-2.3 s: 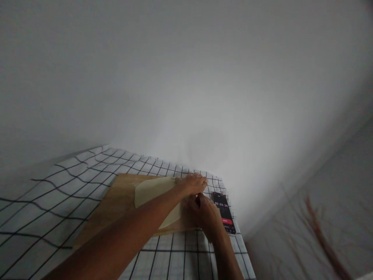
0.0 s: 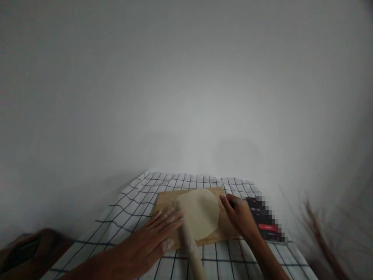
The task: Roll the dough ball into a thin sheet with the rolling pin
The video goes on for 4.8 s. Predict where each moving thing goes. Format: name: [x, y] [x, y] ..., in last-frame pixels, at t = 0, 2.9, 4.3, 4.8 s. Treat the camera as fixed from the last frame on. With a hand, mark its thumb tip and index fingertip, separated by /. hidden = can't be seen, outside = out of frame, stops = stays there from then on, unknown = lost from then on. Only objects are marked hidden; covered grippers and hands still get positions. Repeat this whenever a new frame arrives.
wooden rolling pin: [188, 236] [193, 216] [195, 223] [198, 206]
pale dough sheet: [198, 212] [201, 204] [196, 210] [194, 215]
wooden cutting board: [195, 215] [191, 204] [187, 217] [187, 217]
left hand: [168, 237]/[184, 221] [187, 217]/[197, 211] [191, 209]/[198, 199] [192, 200]/[198, 194]
right hand: [221, 196]/[229, 210] [219, 196]/[223, 210] [207, 233]/[208, 222] [202, 203]/[206, 195]

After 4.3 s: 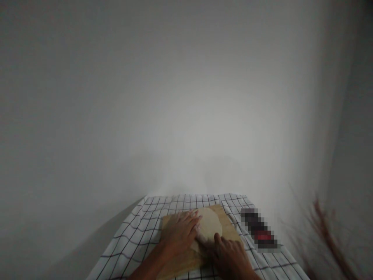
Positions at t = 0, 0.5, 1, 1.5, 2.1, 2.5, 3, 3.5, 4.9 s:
wooden rolling pin: [203, 243] [204, 225] [202, 215] [204, 222] [201, 231] [203, 215] [204, 212] [202, 216] [208, 214]
pale dough sheet: [203, 229] [201, 234] [201, 235] [203, 234] [199, 236] [202, 236] [203, 236] [202, 233] [201, 237]
left hand: [198, 228]/[203, 218] [197, 220]/[201, 213] [200, 199]/[197, 205] [198, 210]/[197, 207] [192, 228]/[195, 218] [194, 202]/[191, 208] [194, 198]/[190, 203] [191, 209]/[193, 203] [203, 197]/[198, 205]
right hand: [215, 250]/[214, 240] [208, 221]/[209, 213] [208, 202]/[210, 205] [211, 214]/[210, 211] [209, 232]/[209, 218] [211, 208]/[212, 209] [212, 199]/[213, 202] [212, 210]/[212, 209] [217, 209]/[215, 211]

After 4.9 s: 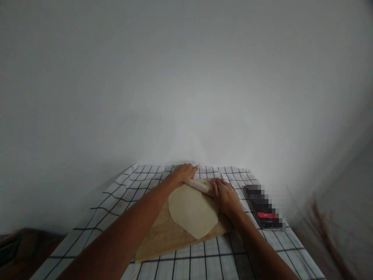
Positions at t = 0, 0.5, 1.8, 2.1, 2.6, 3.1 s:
wooden rolling pin: [202, 187] [194, 194] [197, 197] [191, 213] [197, 201] [199, 195]
left hand: [198, 169]/[193, 177] [181, 185]/[187, 178] [182, 188]/[187, 175] [161, 238]/[175, 215] [179, 204]/[186, 190] [185, 188]/[189, 177]
right hand: [214, 184]/[211, 185] [205, 197]/[201, 192] [209, 199]/[203, 196] [202, 224]/[199, 206] [211, 203]/[209, 200] [215, 194]/[210, 194]

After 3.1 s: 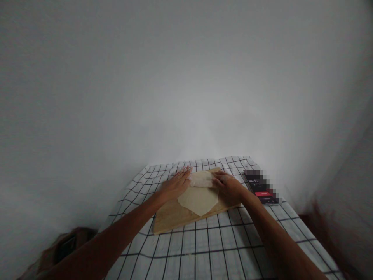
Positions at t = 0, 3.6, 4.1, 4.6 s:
wooden rolling pin: [202, 183] [207, 194] [226, 188] [225, 180]
left hand: [190, 179]/[193, 169] [201, 177]/[201, 172] [233, 167]/[229, 160] [205, 163]/[208, 165]
right hand: [214, 180]/[212, 182] [211, 198]/[218, 200] [220, 200]/[230, 208] [224, 184]/[231, 192]

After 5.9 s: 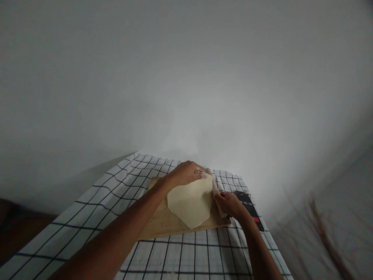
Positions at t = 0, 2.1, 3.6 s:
wooden rolling pin: [217, 191] [198, 230] [191, 237]
pale dough sheet: [191, 201] [177, 202] [184, 202]
left hand: [206, 175]/[203, 177] [222, 198]/[223, 198] [166, 232]/[183, 213]
right hand: [217, 194]/[217, 203] [214, 251]/[217, 261] [211, 271]/[208, 253]

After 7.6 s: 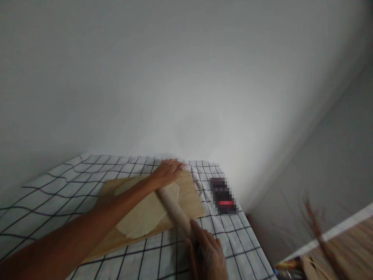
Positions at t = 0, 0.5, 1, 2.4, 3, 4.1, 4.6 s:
wooden rolling pin: [174, 210] [168, 214] [136, 245] [171, 214] [119, 252] [184, 181] [190, 180]
left hand: [186, 166]/[187, 167] [180, 179]/[184, 173] [101, 235]/[121, 210] [182, 179]/[184, 172] [103, 219]/[118, 201] [136, 197]/[141, 180] [129, 189]/[139, 178]
right hand: [191, 241]/[191, 222] [184, 253]/[181, 227] outside/[161, 256] [183, 251]/[183, 233] [181, 262]/[180, 249] [186, 201]/[187, 200] [190, 196]/[192, 200]

